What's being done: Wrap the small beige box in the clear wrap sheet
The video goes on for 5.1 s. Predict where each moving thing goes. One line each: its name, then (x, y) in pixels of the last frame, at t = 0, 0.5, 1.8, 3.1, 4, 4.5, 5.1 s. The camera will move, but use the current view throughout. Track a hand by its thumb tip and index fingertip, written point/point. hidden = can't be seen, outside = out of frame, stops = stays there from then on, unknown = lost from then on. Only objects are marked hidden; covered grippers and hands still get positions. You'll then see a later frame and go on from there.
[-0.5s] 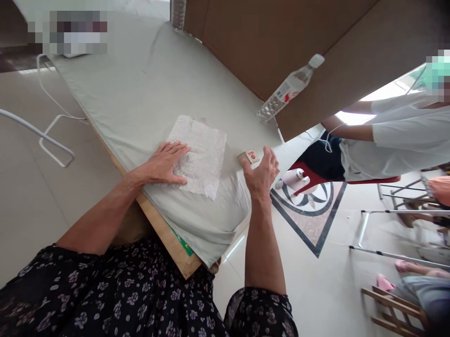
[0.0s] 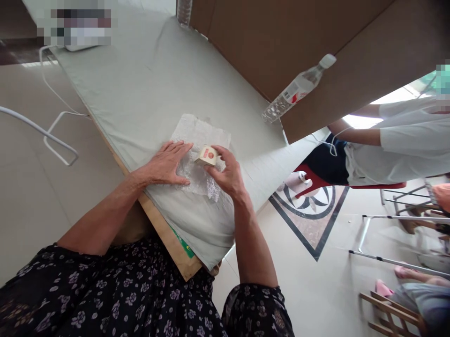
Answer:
small beige box: (207, 156) (200, 158) (199, 159) (202, 162) (194, 160) stops
clear wrap sheet: (200, 153) (200, 153) (200, 149) (204, 149) (204, 147) (199, 146) (208, 146)
left hand: (188, 181)/(194, 145) (188, 180)/(194, 146) (189, 166)/(189, 165) (200, 153)/(196, 157) (191, 153)/(193, 146) (180, 150)/(172, 141) (194, 151)/(194, 149)
right hand: (207, 166)/(209, 148) (198, 166)/(200, 148) (203, 175)/(201, 172) (208, 156)/(208, 160) (198, 164)/(192, 160) stops

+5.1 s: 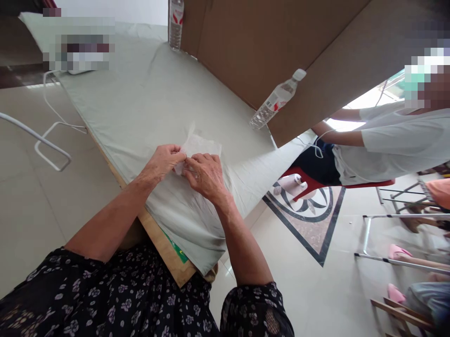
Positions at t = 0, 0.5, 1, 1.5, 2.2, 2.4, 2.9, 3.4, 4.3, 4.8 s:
small beige box: (186, 168) (189, 166) (196, 170) (199, 170) (200, 169) (200, 169) (198, 169) (194, 164) (194, 169) (193, 173)
clear wrap sheet: (198, 153) (202, 153) (205, 160) (206, 161) (205, 157) (204, 156) (199, 155) (196, 151) (198, 156) (194, 172)
left hand: (185, 157)/(185, 155) (186, 162)/(190, 158) (192, 164)/(193, 166) (191, 165)/(194, 166) (193, 164)/(197, 162) (193, 166)/(195, 167) (194, 167)/(199, 162) (193, 164)/(194, 155) (193, 166)/(194, 157) (184, 168)/(189, 163)
right hand: (186, 169)/(185, 166) (194, 168)/(185, 170) (215, 172)/(222, 166) (211, 172)/(225, 166) (204, 166)/(220, 151) (204, 164)/(219, 150) (198, 159)/(211, 145) (195, 171)/(191, 146) (194, 151)/(195, 151) (189, 178)/(189, 164)

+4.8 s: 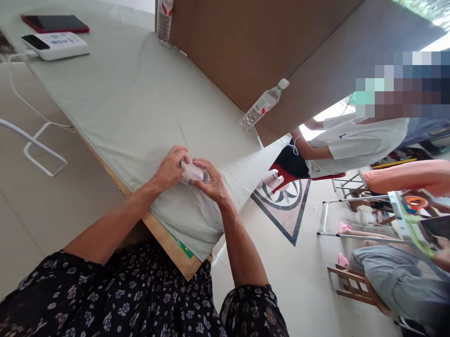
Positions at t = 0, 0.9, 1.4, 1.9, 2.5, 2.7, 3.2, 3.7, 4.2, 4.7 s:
small beige box: (193, 173) (189, 170) (188, 172) (188, 173) (189, 172) (189, 172) (188, 169) stops
clear wrap sheet: (193, 172) (191, 165) (189, 164) (191, 165) (191, 165) (191, 165) (188, 169) stops
left hand: (182, 168)/(188, 163) (195, 167)/(196, 158) (193, 171)/(190, 146) (194, 167)/(191, 149) (193, 164)/(189, 148) (193, 164)/(190, 149) (193, 159)/(191, 153) (186, 157)/(187, 152) (184, 154)/(184, 151) (175, 154)/(176, 146)
right hand: (190, 178)/(189, 164) (206, 159)/(201, 159) (191, 162)/(188, 164) (193, 168)/(201, 147) (199, 157)/(200, 146) (198, 147)/(196, 141) (194, 166)/(190, 165) (189, 183)/(181, 168) (205, 177)/(205, 167) (212, 172)/(216, 163)

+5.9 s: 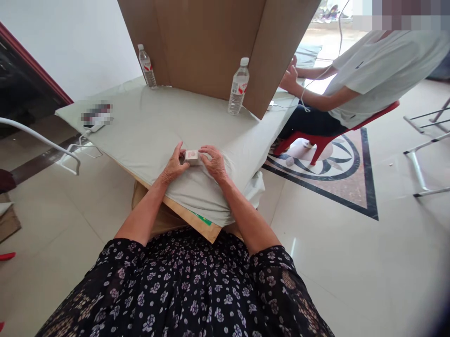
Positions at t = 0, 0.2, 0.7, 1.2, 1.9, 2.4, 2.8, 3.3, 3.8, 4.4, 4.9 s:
small beige box: (191, 156) (191, 156) (192, 156) (193, 160) (195, 166) (194, 163) (194, 163) (194, 163) (194, 163) (233, 143) (233, 147)
clear wrap sheet: (191, 156) (191, 155) (193, 155) (195, 158) (199, 153) (194, 155) (196, 153) (193, 156) (197, 165) stops
right hand: (200, 154)/(196, 152) (195, 154)/(191, 155) (195, 143)/(191, 145) (197, 130)/(195, 133) (210, 120)/(208, 122) (207, 146)/(204, 149) (216, 147)/(212, 150) (202, 149)/(204, 144) (211, 174)/(207, 173) (227, 149)/(231, 139) (210, 156)/(207, 150)

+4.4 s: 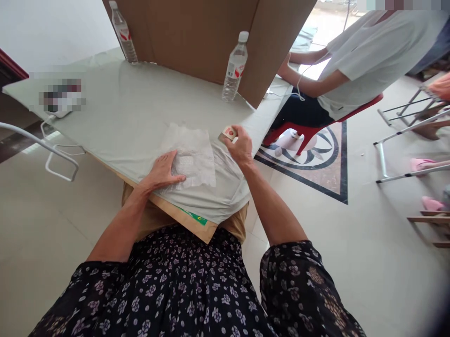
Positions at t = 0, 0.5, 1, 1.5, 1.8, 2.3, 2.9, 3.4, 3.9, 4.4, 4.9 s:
small beige box: (229, 135) (228, 140) (226, 142) (200, 148) (186, 162) (185, 161) (185, 161) (186, 158) (187, 160) (187, 162) (182, 165)
left hand: (182, 177)/(178, 152) (184, 173)/(180, 148) (181, 175)/(176, 148) (181, 177)/(177, 151) (181, 178)/(177, 150) (180, 175)/(174, 149) (177, 169)/(176, 170) (182, 155)/(178, 160) (182, 155)/(178, 160) (184, 155)/(180, 157) (166, 161)/(165, 155)
right hand: (221, 141)/(225, 129) (204, 150)/(200, 143) (218, 145)/(220, 135) (196, 154)/(197, 141) (183, 170)/(181, 155) (186, 172)/(185, 152) (193, 166)/(194, 168) (188, 155)/(193, 159) (188, 154)/(194, 158) (197, 153)/(195, 152) (181, 166)/(178, 162)

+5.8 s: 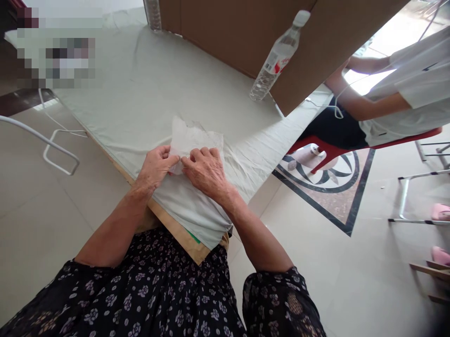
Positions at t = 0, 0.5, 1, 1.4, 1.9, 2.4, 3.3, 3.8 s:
small beige box: (185, 167) (191, 166) (201, 168) (202, 169) (201, 167) (198, 166) (197, 170) (199, 170)
clear wrap sheet: (195, 145) (202, 148) (205, 154) (204, 151) (202, 150) (198, 150) (202, 155) (201, 155)
left hand: (179, 157)/(180, 152) (185, 165)/(191, 160) (191, 167)/(196, 162) (194, 167)/(200, 164) (195, 168)/(201, 164) (193, 169)/(199, 151) (196, 169)/(196, 160) (198, 168)/(200, 161)
right hand: (185, 167)/(185, 165) (197, 168)/(193, 170) (208, 166)/(223, 153) (207, 165)/(217, 145) (202, 159)/(214, 140) (199, 164)/(195, 148) (208, 156)/(203, 153) (212, 151)/(212, 146)

